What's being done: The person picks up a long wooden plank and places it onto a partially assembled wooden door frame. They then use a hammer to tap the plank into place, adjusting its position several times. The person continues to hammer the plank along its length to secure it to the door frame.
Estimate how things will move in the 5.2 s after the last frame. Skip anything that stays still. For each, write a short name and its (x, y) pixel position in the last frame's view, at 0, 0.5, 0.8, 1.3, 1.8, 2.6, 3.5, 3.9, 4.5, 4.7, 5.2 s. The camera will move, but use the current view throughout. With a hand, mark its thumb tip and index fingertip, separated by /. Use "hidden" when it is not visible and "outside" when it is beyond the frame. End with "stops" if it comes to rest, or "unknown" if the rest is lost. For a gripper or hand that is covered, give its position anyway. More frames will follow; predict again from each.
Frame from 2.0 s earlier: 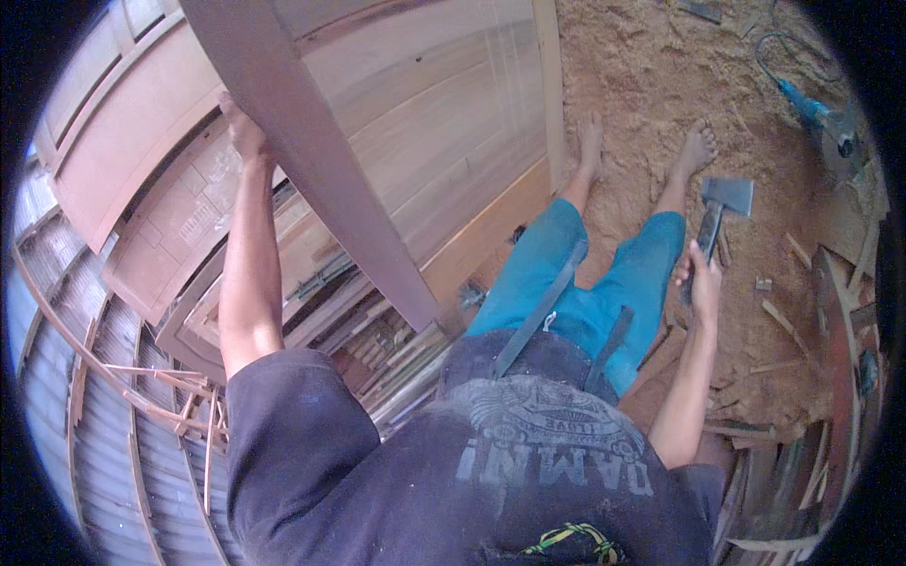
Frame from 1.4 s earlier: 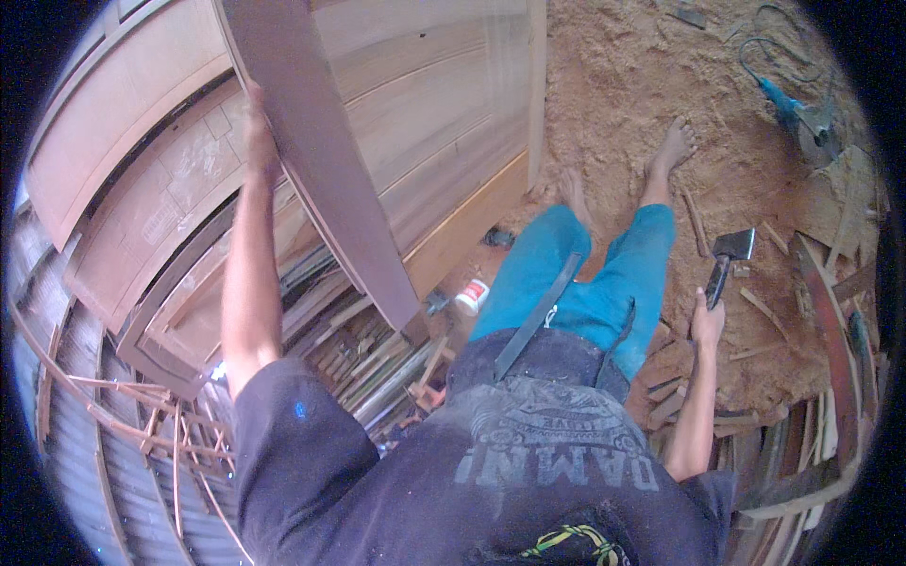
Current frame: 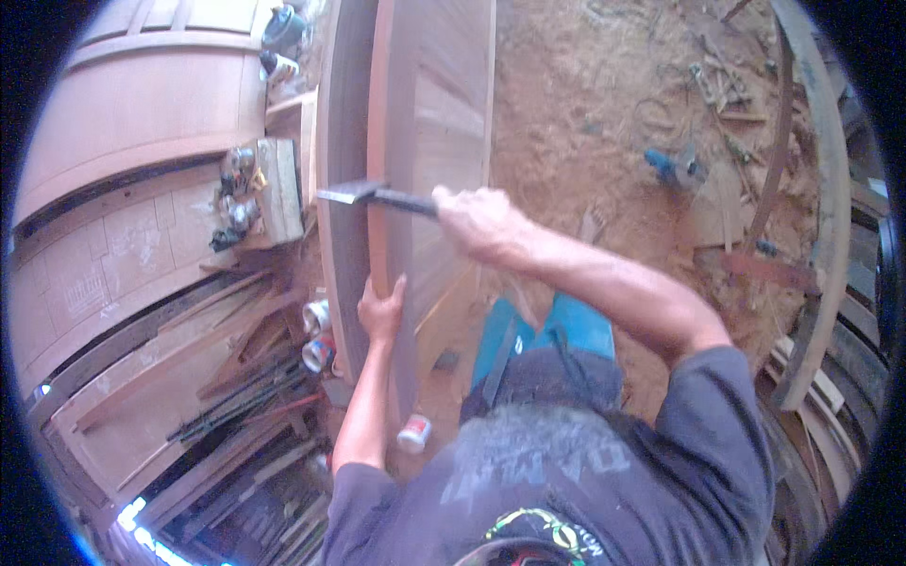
hatchet-style hammer with black handle: (379, 195) outside outside outside (599, 158) (618, 295) (660, 323) (653, 266) (662, 231) (656, 257) (621, 245)
partly assembled wooden plank door: (432, 163) (432, 139) (436, 106) (442, 99) (417, 109) (424, 71) (405, 108) (417, 86) (410, 69) (402, 82) (401, 75)
left hand: (403, 276)/(384, 272) (400, 152)/(381, 148) (412, 148)/(389, 148) (413, 155)/(391, 153) (383, 167)/(363, 165) (364, 164)/(327, 166) (330, 170)/(300, 176) (335, 171)/(299, 174) (363, 169)/(317, 151) (359, 170)/(309, 158) (366, 163)/(317, 152)
right hand: (446, 223)/(448, 213) (394, 3)/outside outside outside (590, 192)/(595, 198) (606, 309)/(605, 316) (647, 337)/(649, 344) (641, 290)/(645, 299) (648, 259)/(655, 268) (642, 279)/(648, 290) (605, 274)/(620, 288)

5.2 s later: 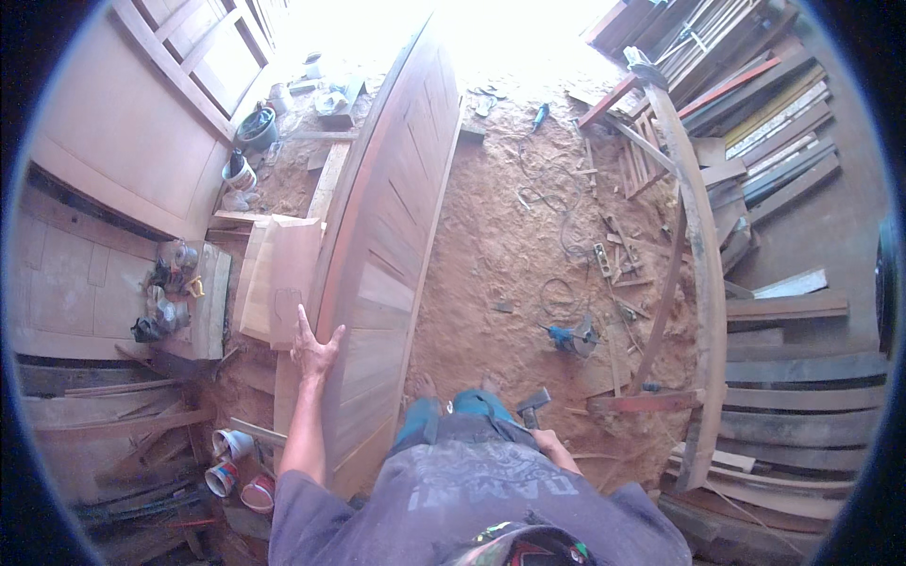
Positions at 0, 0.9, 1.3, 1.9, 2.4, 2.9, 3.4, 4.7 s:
hatchet-style hammer with black handle: (531, 408) (531, 411) (525, 416) (531, 420) (532, 449) (558, 509) (648, 479) (659, 426)
partly assembled wooden plank door: (379, 255) (388, 251) (328, 236) stops
left hand: (341, 331)/(296, 305) (340, 328)/(299, 304) (348, 334)/(307, 307) (301, 412)/(260, 402) (366, 498)/(330, 496) (394, 485)/(388, 483) (402, 442)/(397, 438) (456, 343)/(455, 347)
right hand: (519, 431)/(530, 440) (520, 438)/(517, 443) (522, 447)/(521, 454) (537, 456)/(539, 459) (529, 478)/(542, 479) (542, 519)/(540, 526) (628, 486)/(623, 490) (639, 412)/(640, 420)

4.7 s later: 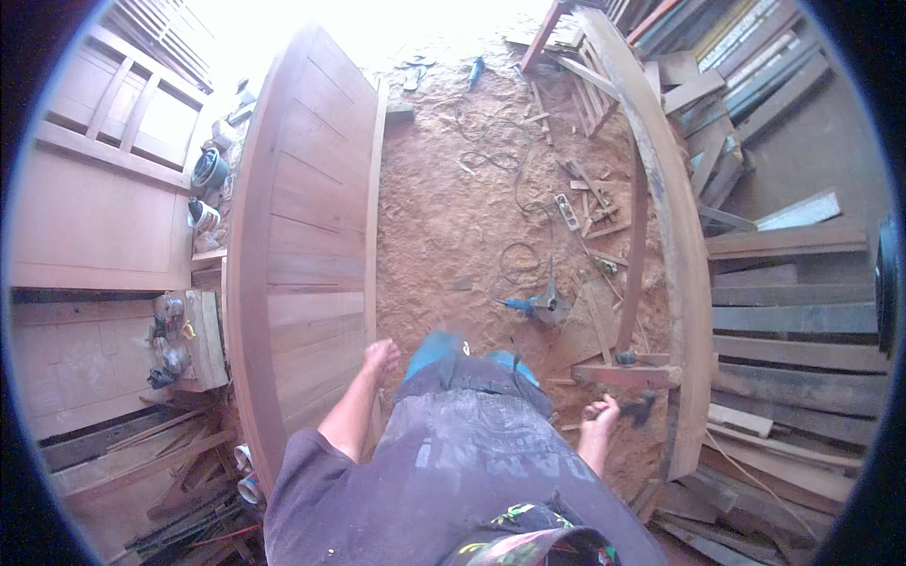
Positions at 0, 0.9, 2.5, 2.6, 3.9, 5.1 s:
hatchet-style hammer with black handle: (630, 409) (538, 253) (526, 110) (527, 108) (419, 37) (419, 37)
striped cloth: outside outside outside outside outside (589, 11)
left hand: (390, 340)/(393, 343) (369, 266)/(369, 275) (403, 58)/(403, 67) (402, 57)/(402, 66) (382, 40)/(383, 48) (471, 12)/(470, 19)
right hand: (605, 394)/(606, 403) (519, 214)/(520, 217) (510, 53)/(517, 53) (509, 50)/(515, 50) (481, 3)/(482, 10) (616, 18)/(618, 23)

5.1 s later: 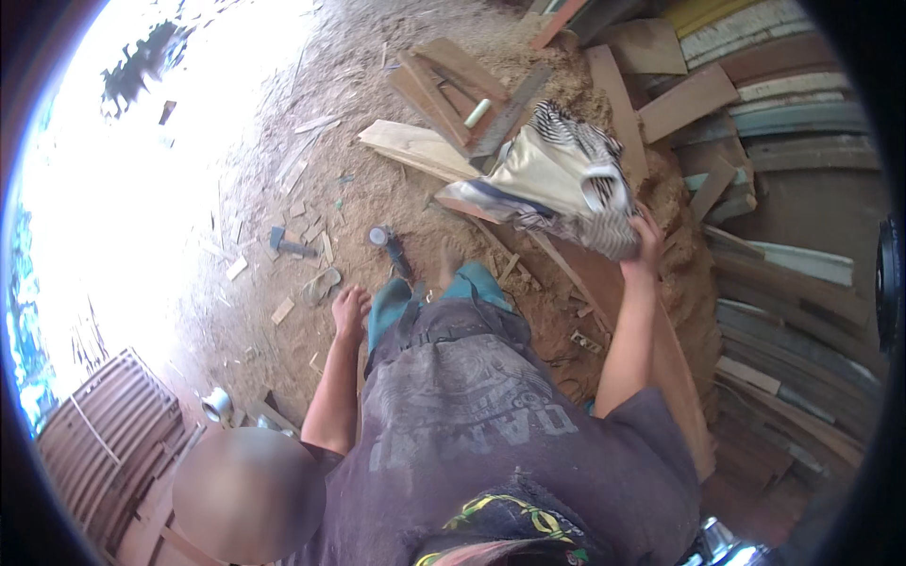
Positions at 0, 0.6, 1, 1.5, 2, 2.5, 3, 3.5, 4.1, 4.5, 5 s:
striped cloth: (559, 177) (578, 258) (549, 237) stops
small white lighter: (477, 113) (477, 113) (467, 119) (359, 333) (356, 324) (354, 337) (352, 323) (345, 321) (284, 324) (268, 390) (259, 447)
dark pencil: (456, 85) (456, 85) (456, 85) (456, 85) (455, 71) (452, 83) (454, 83) (473, 75) (288, 300) (234, 351) (206, 378)
left hand: (358, 284)/(362, 282) (481, 134)/(468, 116) (461, 137)/(449, 134) (370, 334)/(369, 335) (366, 327)/(365, 325) (367, 334)/(367, 332) (369, 320)/(373, 316) (362, 309)/(369, 310) (304, 293)/(322, 289) (248, 353)/(257, 345) (254, 422)/(257, 410)
right hand: (633, 222)/(628, 200) (630, 318)/(639, 308) (578, 191)/(577, 184) (458, 98)/(465, 92) (468, 92)/(475, 88) (457, 96)/(465, 100) (449, 98)/(454, 106) (467, 91)/(469, 100) (314, 296)/(320, 297) (252, 341)/(261, 339) (221, 363)/(228, 360)

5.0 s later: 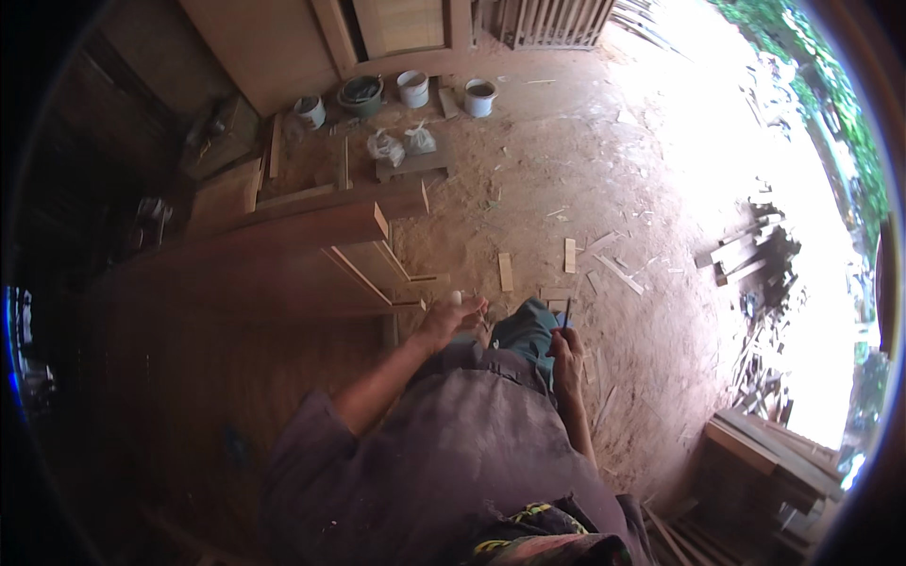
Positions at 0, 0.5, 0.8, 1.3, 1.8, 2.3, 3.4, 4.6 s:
small white lighter: (456, 299) (504, 234) (545, 195) (509, 161) (435, 111) hidden hidden (324, 52)
dark pencil: (566, 316) (553, 239) (589, 200) (583, 154) (527, 77) (425, 34) (386, 44) (327, 44)
left hand: (477, 294)/(482, 301) (528, 228)/(531, 234) (566, 193)/(567, 200) (524, 149)/(530, 160) (445, 99)/(452, 107) (415, 108)/(422, 111) (391, 41)/(386, 45) (320, 51)/(327, 54)
right hand: (558, 329)/(551, 331) (540, 248)/(539, 248) (577, 208)/(575, 214) (573, 162)/(573, 172) (523, 86)/(526, 94) (424, 41)/(427, 45) (392, 45)/(393, 52) (328, 47)/(332, 52)

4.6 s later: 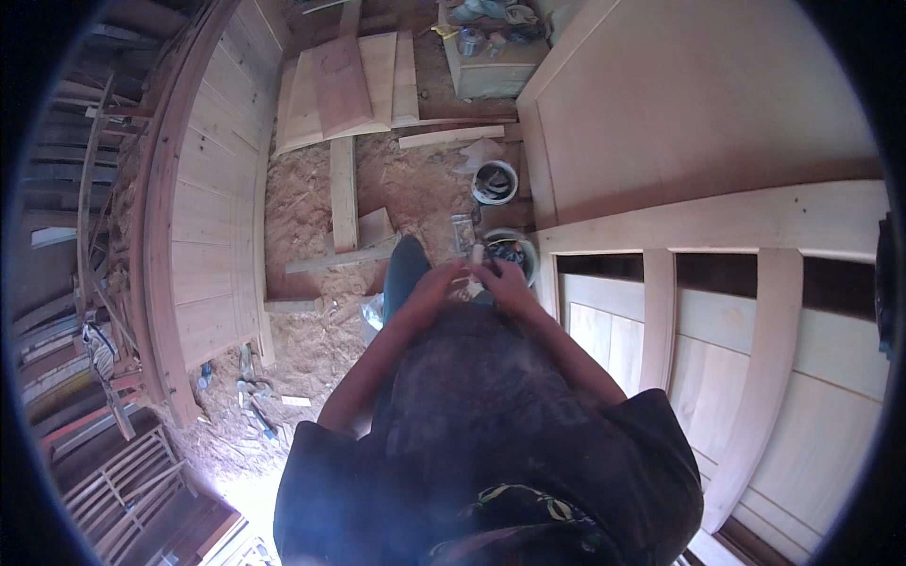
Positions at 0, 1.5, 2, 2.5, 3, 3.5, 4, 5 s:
small white lighter: (477, 255) hidden (492, 37) (479, 38) (479, 38) (479, 38) (479, 38) hidden
dark pencil: (491, 262) (518, 70) (499, 38) (499, 42) (519, 65) hidden hidden hidden
round clear container with lid: (471, 42) (471, 42) (471, 42) (471, 42) (471, 42) (468, 45) (466, 44) (349, 98)
left hand: (452, 262)/(466, 265) (344, 161)/(351, 169) (349, 175)/(355, 186) (364, 139)/(367, 152) (364, 148)/(368, 163) (384, 140)/(388, 151) (395, 170)/(400, 175) (341, 109)/(347, 120)
right hand: (474, 270)/(479, 269) (504, 72)/(510, 85) (490, 40)/(501, 42) (490, 42)/(504, 43) (521, 71)/(525, 70) (465, 57)/(474, 36) (464, 55)/(473, 33) (378, 104)/(326, 93)

